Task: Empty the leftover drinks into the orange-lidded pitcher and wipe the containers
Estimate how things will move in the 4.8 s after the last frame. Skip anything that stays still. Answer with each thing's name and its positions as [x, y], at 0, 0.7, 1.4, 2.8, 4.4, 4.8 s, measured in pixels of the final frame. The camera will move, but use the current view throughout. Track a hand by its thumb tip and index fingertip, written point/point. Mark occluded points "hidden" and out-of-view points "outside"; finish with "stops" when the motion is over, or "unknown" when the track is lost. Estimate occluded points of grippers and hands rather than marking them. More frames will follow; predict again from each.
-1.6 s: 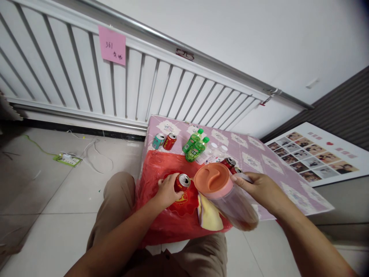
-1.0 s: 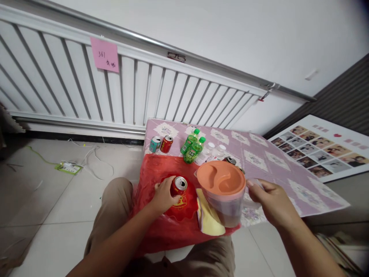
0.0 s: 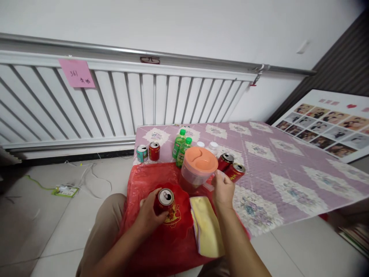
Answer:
yellow cloth: [206, 226] [200, 220] [180, 194] [178, 210] [175, 213] [173, 215]
right hand: [216, 170]/[213, 178] [199, 225]/[201, 205] [184, 198]/[174, 180] [175, 221]/[163, 213] [178, 218]/[172, 201] [177, 223]/[170, 204]

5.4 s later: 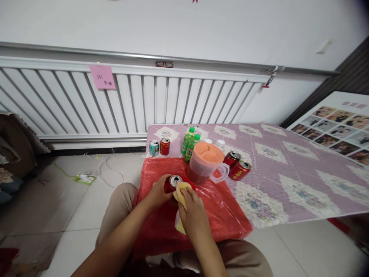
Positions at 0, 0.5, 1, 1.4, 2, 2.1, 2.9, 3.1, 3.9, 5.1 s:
red drink can: [173, 185] [172, 185] [173, 186] [173, 183] [174, 184] [173, 182] [165, 179] [174, 187] [217, 209] [227, 173]
yellow cloth: [182, 200] [181, 200] [178, 212] [185, 208] [190, 209] [184, 214] [211, 207] [203, 206] [206, 218] [206, 218]
left hand: [175, 193]/[173, 176] [176, 194]/[175, 177] [174, 192]/[173, 176] [175, 192]/[174, 174] [175, 191]/[174, 170] [174, 188]/[173, 168] [168, 187]/[164, 168] [174, 194]/[171, 173] [207, 217]/[203, 187] [155, 191]/[153, 185]
right hand: [185, 205]/[179, 189] [185, 205]/[179, 190] [182, 212]/[174, 197] [189, 208]/[183, 194] [191, 195]/[187, 186] [186, 199]/[182, 190] [210, 204]/[209, 194] [202, 207]/[203, 195] [212, 220]/[220, 196] [222, 176]/[229, 169]

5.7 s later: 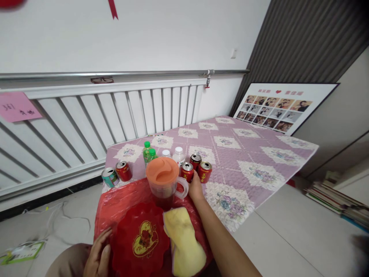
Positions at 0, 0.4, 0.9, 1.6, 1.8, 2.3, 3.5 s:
clear bottle with white label: [179, 158] [179, 158] [179, 158] [179, 158] [179, 158] [177, 155] [162, 195]
white bottle cap: [179, 149] [179, 149] [179, 149] [179, 149] [179, 149] [178, 149] [204, 193]
right hand: [183, 178]/[188, 168] [186, 184]/[191, 175] unknown

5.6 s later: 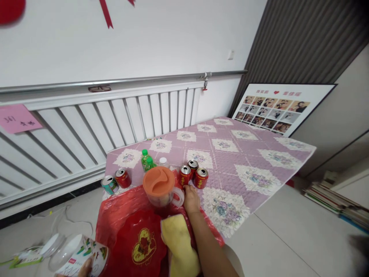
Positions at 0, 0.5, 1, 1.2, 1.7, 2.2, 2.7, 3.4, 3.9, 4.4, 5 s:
clear bottle with white label: hidden hidden hidden [80, 248] [134, 237] [143, 244] [145, 257] [140, 249] [120, 224] [140, 228] [143, 227]
white bottle cap: hidden hidden hidden [51, 240] [137, 232] [152, 248] outside outside [177, 249] [187, 229] [187, 229]
right hand: [184, 190]/[183, 187] [184, 190]/[183, 185] [183, 190]/[181, 187] [184, 190]/[182, 188] [171, 239]/[174, 226] [140, 256]/[147, 241] outside/[143, 265] outside/[152, 262] [192, 227]/[190, 220] [188, 216]/[192, 204] [166, 187]/[171, 195]

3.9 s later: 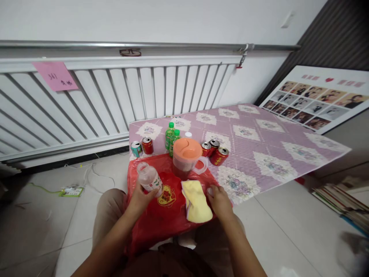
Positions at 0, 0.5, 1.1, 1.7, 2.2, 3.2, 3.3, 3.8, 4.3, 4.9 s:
orange-lidded pitcher: [186, 157] [186, 157] [185, 157] [197, 147] [197, 156] [196, 179] [194, 180] [192, 180] stops
clear bottle with white label: [150, 179] [163, 185] [165, 185] [165, 185] [165, 185] [166, 184] stops
white bottle cap: [204, 200] [209, 191] [209, 191] [209, 191] hidden hidden hidden hidden hidden hidden
left hand: [157, 188]/[149, 178] [167, 195]/[163, 179] [168, 195]/[165, 181] [168, 195]/[165, 181] [167, 196]/[163, 179] stops
right hand: [210, 192]/[208, 187] [210, 182]/[214, 175] [199, 155]/[200, 163] [214, 147]/[214, 156] unknown

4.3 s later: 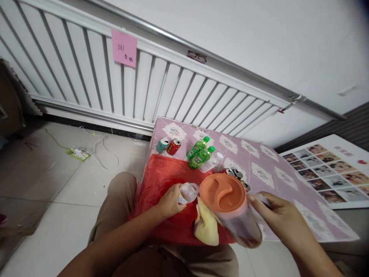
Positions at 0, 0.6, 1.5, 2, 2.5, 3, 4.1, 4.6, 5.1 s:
orange-lidded pitcher: [231, 208] [233, 208] [235, 208] [237, 209] stops
right hand: [244, 198]/[248, 203] [247, 194]/[251, 203] [247, 194]/[256, 205] [251, 190]/[259, 206] [252, 191]/[263, 207] [250, 194]/[262, 207] [250, 192]/[266, 209] [248, 191]/[263, 208] [247, 192]/[259, 207]

